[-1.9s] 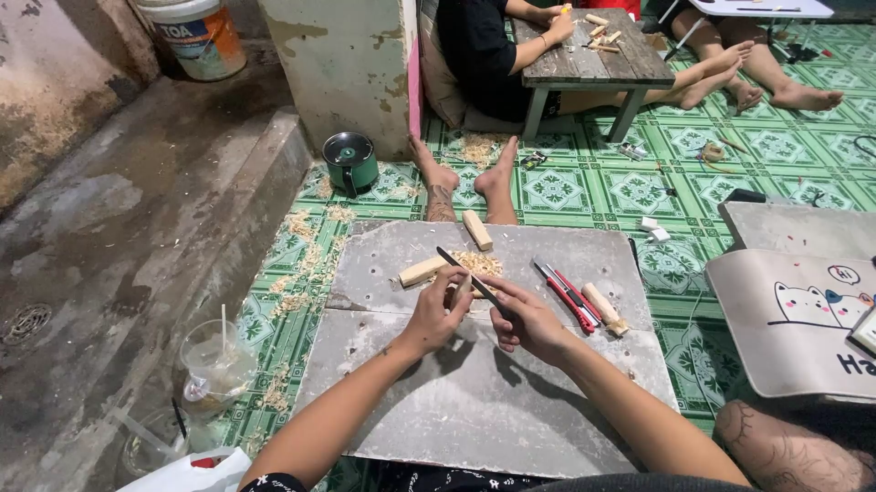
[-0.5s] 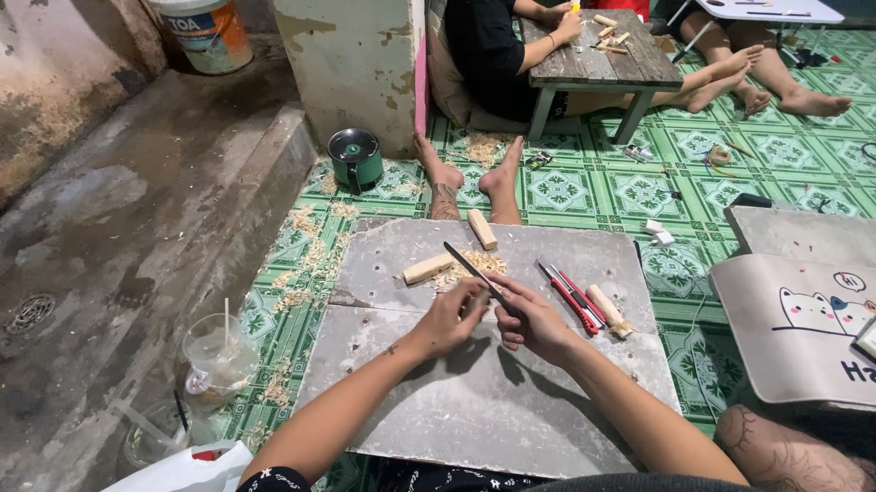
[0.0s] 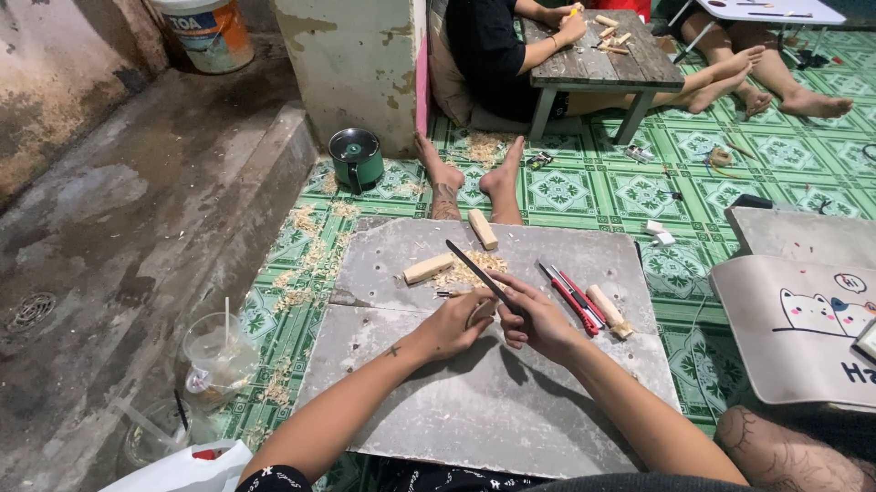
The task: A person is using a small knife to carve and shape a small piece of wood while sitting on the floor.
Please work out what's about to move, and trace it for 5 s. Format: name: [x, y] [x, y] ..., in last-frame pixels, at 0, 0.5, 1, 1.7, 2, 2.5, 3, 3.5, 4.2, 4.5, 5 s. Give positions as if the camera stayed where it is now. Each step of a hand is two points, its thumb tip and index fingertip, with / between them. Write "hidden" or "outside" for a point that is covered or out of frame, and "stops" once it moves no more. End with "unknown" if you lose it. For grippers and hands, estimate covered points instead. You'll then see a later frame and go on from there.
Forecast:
small carved wood piece: [479, 312] [464, 290] [470, 306] [465, 290] [477, 309] [474, 302] [463, 284] stops
left hand: [489, 322]/[496, 299] [474, 297]/[472, 279] [487, 315]/[487, 294] [479, 297]/[476, 280] [491, 316]/[491, 295] [486, 309]/[485, 289] [466, 285]/[464, 268] [465, 287]/[466, 266] [467, 287]/[467, 266] [467, 287]/[469, 267] [473, 296]/[476, 274]

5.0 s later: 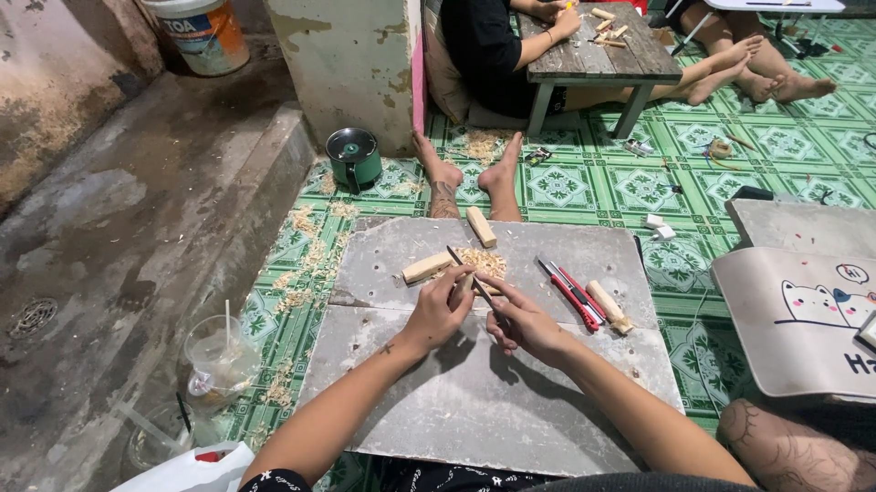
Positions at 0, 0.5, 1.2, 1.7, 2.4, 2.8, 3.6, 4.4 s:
small carved wood piece: [461, 288] [467, 293] [465, 294] [465, 294] [467, 296] [465, 297] [470, 301] [479, 309]
left hand: [471, 294]/[474, 272] [474, 302]/[482, 279] [471, 303]/[483, 278] [469, 303]/[481, 278] [474, 305]/[486, 282] [472, 306]/[483, 283] [478, 310]/[490, 285] [488, 321]/[499, 291]

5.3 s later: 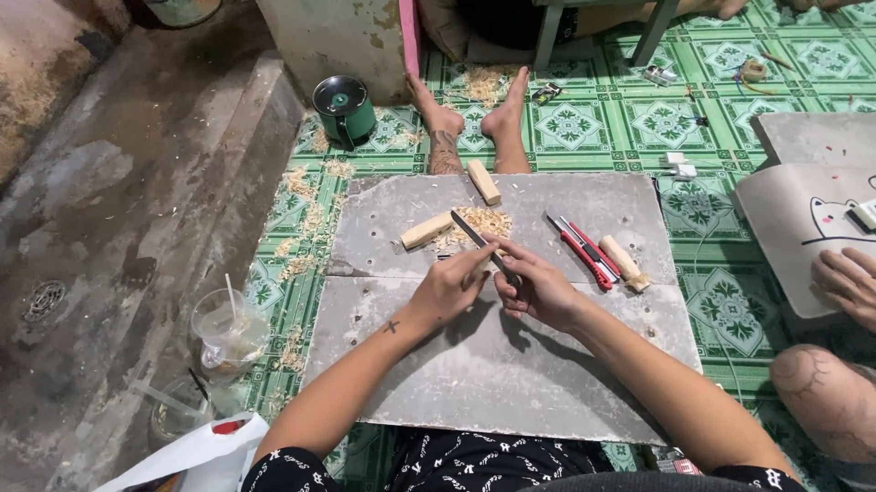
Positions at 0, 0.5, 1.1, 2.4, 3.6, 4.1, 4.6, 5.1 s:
slender metal file blade: [486, 247] [485, 245] [488, 242] [484, 242] [507, 230] [496, 239] [489, 249] [489, 251]
right hand: [505, 259]/[486, 236] [507, 260]/[485, 236] [508, 257]/[487, 233] [503, 258]/[487, 232] [518, 249]/[513, 210] [506, 258]/[496, 221] [496, 269]/[487, 230] [497, 270]/[484, 231]

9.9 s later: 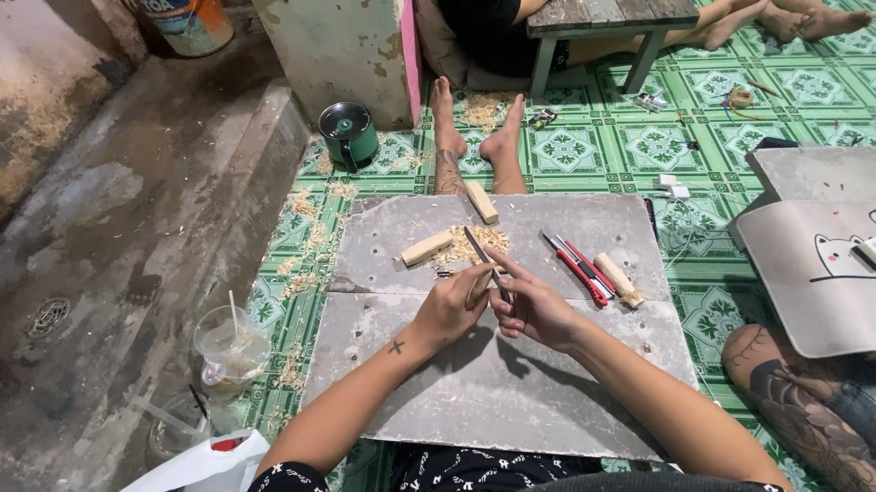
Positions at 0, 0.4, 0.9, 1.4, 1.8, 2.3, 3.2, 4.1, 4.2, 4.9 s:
small carved wood piece: [479, 286] [478, 286] [476, 284] [475, 279] [478, 284] [480, 285] [470, 277] [444, 258] [447, 260] [452, 271]
left hand: [487, 295]/[492, 271] [483, 294]/[488, 273] [482, 287]/[489, 269] [480, 288]/[485, 267] [484, 290]/[490, 271] [487, 290]/[493, 271] [477, 287]/[483, 264] [454, 266]/[455, 242] [456, 266]/[460, 245] [461, 270]/[462, 263]
right hand: [501, 281]/[486, 248] [500, 283]/[484, 248] [500, 284]/[484, 251] [500, 282]/[484, 249] [502, 282]/[485, 249] [503, 282]/[486, 250] [504, 285]/[484, 251] [506, 283]/[488, 246] [504, 285]/[489, 244] [490, 301]/[488, 244]

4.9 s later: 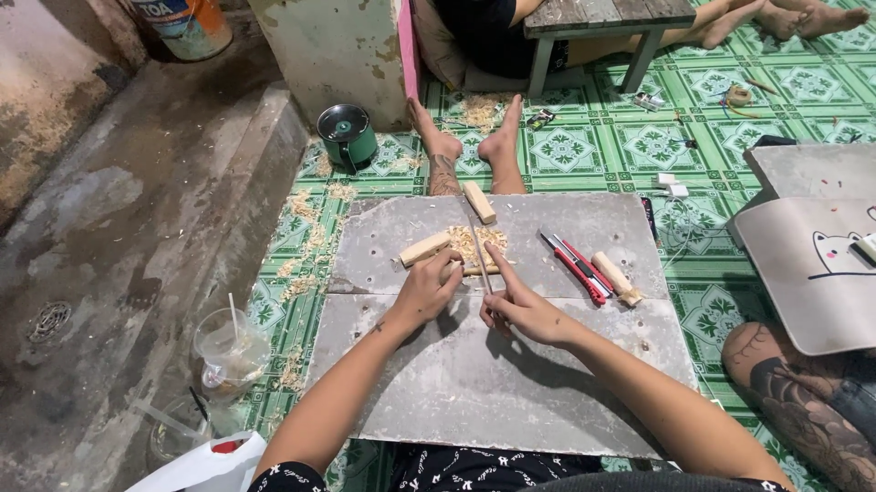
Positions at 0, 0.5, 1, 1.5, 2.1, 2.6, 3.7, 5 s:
slender metal file blade: [479, 256] [470, 267] [469, 252] [465, 258] [460, 261] [460, 260] [452, 268] [455, 271]
small carved wood piece: [449, 272] [450, 273] [452, 278] [450, 280] [453, 284] [455, 285] [456, 287] [460, 294]
left hand: [459, 271]/[460, 263] [461, 264]/[456, 276] [465, 268]/[458, 286] [462, 268]/[453, 291] [465, 272]/[453, 299] [471, 273]/[454, 301] [463, 266]/[454, 303] [470, 270]/[457, 313]
right hand: [487, 301]/[484, 245] [490, 296]/[482, 244] [493, 292]/[481, 244] [491, 295]/[478, 245] [489, 299]/[471, 255] [490, 299]/[469, 260] [488, 304]/[460, 270] [486, 302]/[463, 271]

